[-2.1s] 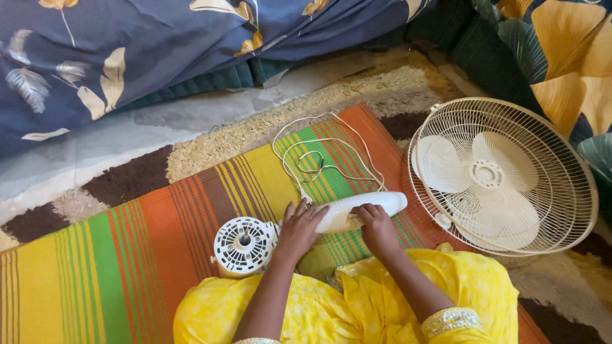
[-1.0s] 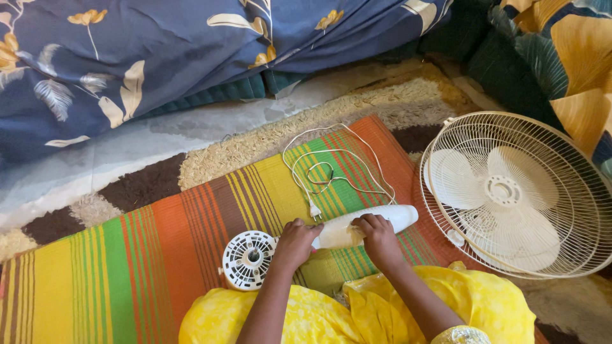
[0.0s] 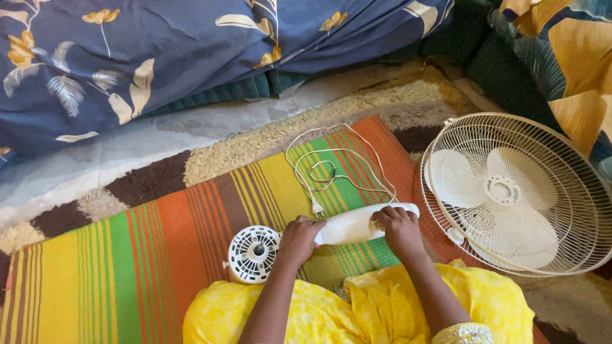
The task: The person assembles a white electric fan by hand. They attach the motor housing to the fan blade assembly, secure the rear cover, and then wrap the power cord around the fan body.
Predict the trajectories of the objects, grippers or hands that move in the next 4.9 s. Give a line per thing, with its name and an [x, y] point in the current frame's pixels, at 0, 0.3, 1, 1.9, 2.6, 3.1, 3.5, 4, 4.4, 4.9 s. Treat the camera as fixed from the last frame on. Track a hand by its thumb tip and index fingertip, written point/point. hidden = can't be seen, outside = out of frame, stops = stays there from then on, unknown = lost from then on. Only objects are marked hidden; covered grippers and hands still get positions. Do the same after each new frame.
small beige cleaning cloth: [377, 225] [377, 224] [366, 228] [361, 230] [367, 230] [367, 230] [369, 230] [367, 230] [358, 233] [351, 236]
right hand: [387, 224]/[375, 217] [387, 226]/[376, 216] [375, 230]/[367, 218] [364, 239]/[364, 220] [373, 237]/[366, 221] [374, 238]/[371, 223] [372, 235]/[374, 223] [371, 237]/[370, 221] [362, 240]/[361, 224] [356, 243]/[354, 227]

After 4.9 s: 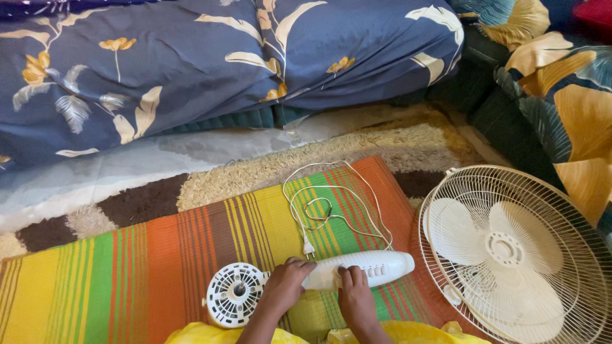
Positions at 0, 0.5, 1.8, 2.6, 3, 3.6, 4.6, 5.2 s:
white fan body with motor housing: [320, 274] [321, 279] [323, 277] [335, 272] [330, 277] [323, 274] stops
small beige cleaning cloth: [338, 278] [332, 283] [355, 279] hidden hidden [317, 281] [322, 276] [333, 273]
left hand: [300, 289]/[315, 265] [301, 296]/[313, 268] [308, 291]/[309, 266] [312, 267]/[314, 258] [315, 264]/[306, 259] [315, 288]/[303, 257] [296, 290]/[299, 266] [296, 284]/[301, 262]
right hand: [342, 287]/[341, 269] [337, 291]/[336, 274] [367, 289]/[356, 271] [319, 289]/[316, 269] [304, 300]/[302, 281] [330, 302]/[319, 281] [334, 298]/[325, 273] [323, 295]/[320, 270]

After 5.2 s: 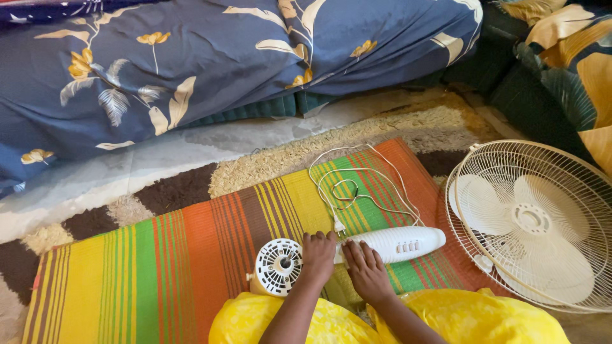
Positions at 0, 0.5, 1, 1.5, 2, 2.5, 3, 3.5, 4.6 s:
white fan body with motor housing: [348, 248] [350, 250] [345, 239] stops
small beige cleaning cloth: [360, 248] [369, 246] [378, 250] [377, 251] [376, 249] [355, 252] [345, 246] [336, 240] hidden
left hand: [324, 261]/[327, 240] [324, 255]/[328, 238] [317, 248]/[326, 227] [319, 252]/[330, 226] [317, 255]/[331, 226] [320, 256]/[332, 228] [324, 243]/[327, 235] [325, 241]/[325, 238] [329, 249]/[329, 243]
right hand: [350, 270]/[347, 246] [370, 255]/[374, 232] [374, 261]/[384, 236] [379, 258]/[381, 239] [380, 258]/[380, 239] [365, 263]/[358, 250] [353, 256]/[346, 243] [344, 242]/[337, 230] [351, 266]/[341, 248]

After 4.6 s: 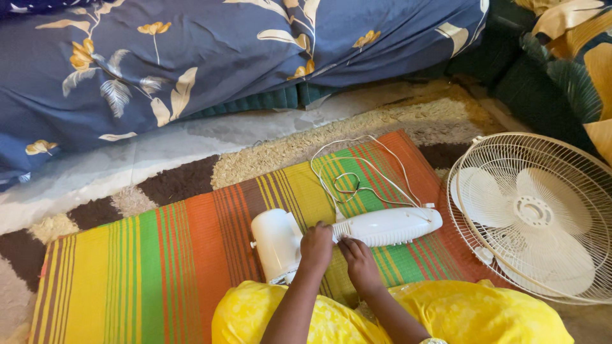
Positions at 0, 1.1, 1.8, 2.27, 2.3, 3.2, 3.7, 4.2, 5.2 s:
small beige cleaning cloth: hidden hidden hidden [344, 248] [345, 248] [346, 231] [347, 237] [347, 243] hidden
left hand: [329, 241]/[329, 236] [323, 241]/[325, 240] [321, 237]/[321, 235] [340, 254]/[333, 223] [340, 253]/[333, 223] [338, 255]/[332, 226] [338, 251]/[335, 227] [342, 255]/[339, 221] [338, 243]/[340, 228]
right hand: [350, 258]/[341, 240] [336, 227]/[330, 221] [348, 249]/[336, 238] [360, 261]/[348, 250] [362, 263]/[351, 251] [354, 230]/[346, 216] [357, 249]/[348, 230] [367, 260]/[350, 244] [364, 238]/[351, 228]

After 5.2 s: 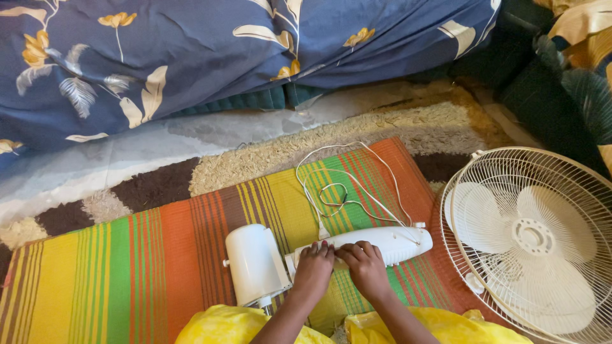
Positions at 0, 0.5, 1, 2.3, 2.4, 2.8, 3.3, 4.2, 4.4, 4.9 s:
small beige cleaning cloth: hidden hidden hidden hidden [351, 268] [346, 260] [341, 260] [391, 241] [390, 236] hidden
left hand: [325, 262]/[328, 245] [326, 265]/[329, 248] [325, 268]/[325, 263] [317, 271]/[317, 269] [318, 274]/[317, 271] [324, 272]/[321, 266] [322, 266]/[323, 261] [321, 263]/[324, 254] stops
right hand: [352, 261]/[339, 250] [344, 258]/[337, 239] [348, 273]/[337, 255] [357, 281]/[342, 266] [362, 276]/[348, 257] [351, 265]/[345, 253] [345, 262]/[340, 254] [392, 242]/[390, 233] [395, 240]/[394, 222] [344, 261]/[336, 245]

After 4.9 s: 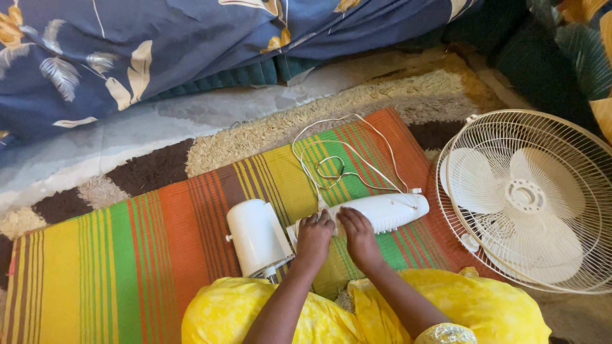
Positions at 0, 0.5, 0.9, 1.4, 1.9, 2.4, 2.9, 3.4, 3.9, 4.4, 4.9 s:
small beige cleaning cloth: hidden hidden hidden [394, 196] [419, 188] [416, 205] [412, 208] [410, 211] [418, 209] [412, 209] [412, 213]
left hand: [324, 231]/[328, 225] [323, 230]/[328, 227] [325, 228]/[327, 223] [321, 229]/[324, 223] [323, 227]/[328, 210] [321, 228]/[328, 208] [322, 233]/[339, 214] [345, 228]/[367, 205] [345, 223]/[365, 198] [344, 224]/[368, 200] [330, 241]/[349, 209]
right hand: [349, 228]/[340, 214] [355, 224]/[343, 208] [376, 217]/[369, 201] [398, 209]/[387, 192] [425, 192]/[423, 176] [416, 207]/[418, 198] [413, 209]/[418, 205] [410, 211]/[415, 207] [419, 208]/[423, 202] [407, 206]/[415, 206] [407, 208]/[412, 209]

